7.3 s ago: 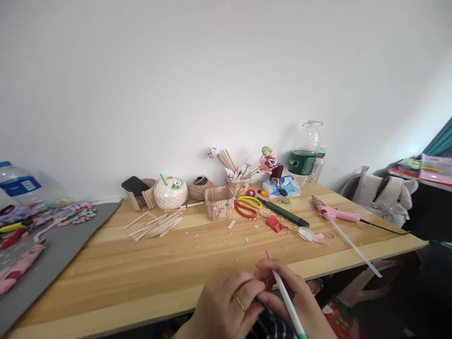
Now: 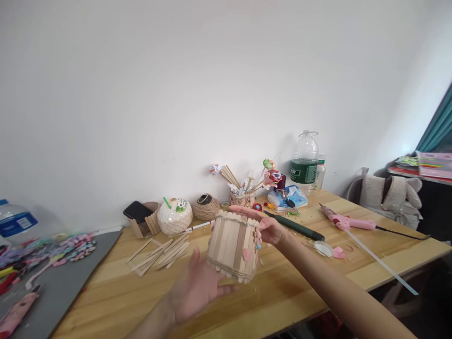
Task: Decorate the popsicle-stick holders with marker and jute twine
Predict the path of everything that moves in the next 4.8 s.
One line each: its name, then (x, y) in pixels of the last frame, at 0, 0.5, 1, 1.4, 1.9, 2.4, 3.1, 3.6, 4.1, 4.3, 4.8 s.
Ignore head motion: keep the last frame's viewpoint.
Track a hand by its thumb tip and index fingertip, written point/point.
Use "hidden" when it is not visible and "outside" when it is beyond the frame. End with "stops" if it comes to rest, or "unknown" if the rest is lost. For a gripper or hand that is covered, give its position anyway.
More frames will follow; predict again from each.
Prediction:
square popsicle-stick holder with pink decorations: (234, 245) (216, 214) (221, 216) (225, 219) (225, 221) (224, 222) (217, 235) (219, 237) stops
left hand: (201, 244)/(233, 248) (225, 228)/(197, 208) (205, 222)/(196, 212) (208, 222)/(207, 216) (211, 226)/(208, 218) (210, 227)/(208, 221) (211, 249)/(210, 227) (212, 257)/(211, 228) (212, 257)/(213, 227) (209, 250)/(209, 221) (212, 243)/(208, 217)
right hand: (255, 227)/(230, 212) (238, 220)/(233, 206) (230, 227)/(226, 210) (237, 228)/(229, 212) (237, 229)/(229, 210) (237, 228)/(230, 207) (231, 250)/(223, 215) (233, 257)/(223, 217) (232, 257)/(222, 220) (232, 252)/(226, 213) (229, 243)/(227, 210)

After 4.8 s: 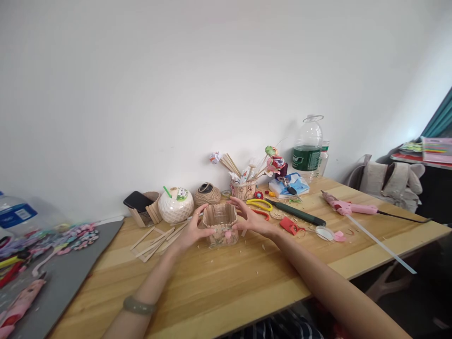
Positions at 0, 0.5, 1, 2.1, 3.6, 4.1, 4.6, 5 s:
square popsicle-stick holder with pink decorations: (220, 225) (220, 225) (222, 223) (224, 227) (226, 219) (230, 216) stops
black smartphone: (137, 201) (137, 201) (137, 201) (137, 201) hidden (121, 163) (196, 252) (198, 256)
left hand: (215, 230)/(209, 205) (213, 229)/(210, 205) (206, 215)/(204, 202) (208, 215)/(209, 208) unknown
right hand: (232, 230)/(229, 198) (232, 226)/(228, 198) (232, 221)/(230, 198) (244, 181)/(252, 178) (236, 225)/(234, 214) (240, 212)/(241, 210) (236, 217)/(232, 220) (225, 223)/(228, 222)

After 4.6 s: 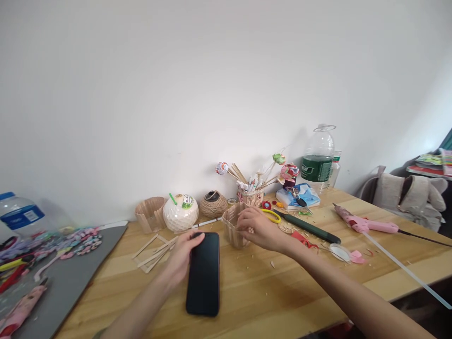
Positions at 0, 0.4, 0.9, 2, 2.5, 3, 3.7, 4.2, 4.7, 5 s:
square popsicle-stick holder with pink decorations: (238, 226) (237, 225) (241, 227) (141, 215) (145, 217) stops
round plain popsicle-stick holder with clear base: (151, 215) (151, 215) hidden (72, 182) (227, 211) (235, 223) (243, 233) stops
black smartphone: (203, 273) (204, 276) (193, 279) (193, 279) (193, 279) (213, 271) (163, 235) (136, 197) (146, 202) (146, 202)
right hand: (242, 230)/(238, 233) (231, 236)/(234, 234) (231, 220)/(235, 227) (134, 213)/(134, 207) (229, 237)/(232, 194) unknown

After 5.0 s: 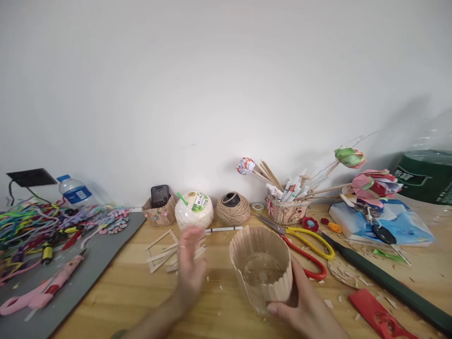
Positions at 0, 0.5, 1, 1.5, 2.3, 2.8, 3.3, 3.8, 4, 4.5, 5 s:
round plain popsicle-stick holder with clear base: (261, 268) (268, 275) (253, 262) (229, 237) (232, 246) (224, 244) (203, 217) (254, 262) (276, 276) (287, 289) (286, 288)
scissors with red and yellow handles: (302, 244) (302, 244) (302, 244) (302, 241) outside outside outside stops
left hand: (204, 247)/(197, 229) (249, 264)/(256, 245) (241, 269)/(242, 242) (219, 244)/(220, 227) (227, 256)/(222, 232) (220, 256)/(213, 228) (198, 226)/(201, 212) (255, 291)/(239, 243) (276, 313)/(249, 240) (283, 321)/(271, 318) (276, 318)/(269, 314)
right hand: (268, 299)/(277, 248) (289, 281)/(281, 248) (283, 294)/(274, 253) (284, 269)/(276, 252) outside unknown

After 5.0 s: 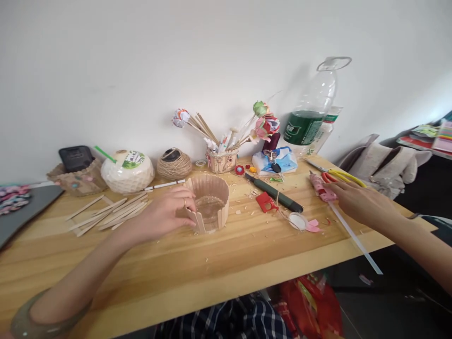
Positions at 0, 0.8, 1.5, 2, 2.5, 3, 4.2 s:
round plain popsicle-stick holder with clear base: (208, 202) (209, 209) (224, 242) (225, 220) (218, 209) (207, 201) (196, 184)
left hand: (199, 220)/(196, 220) (205, 201)/(200, 199) (216, 198)/(218, 204) (205, 190)/(213, 187) (196, 184)/(212, 185) (193, 188)/(198, 197) (186, 204)/(183, 181)
right hand: (339, 190)/(325, 182) (295, 207)/(288, 201) (230, 217)/(224, 212) (238, 190)/(235, 186) (261, 182)/(238, 174) (221, 183)/(214, 183) (207, 179)/(206, 159)

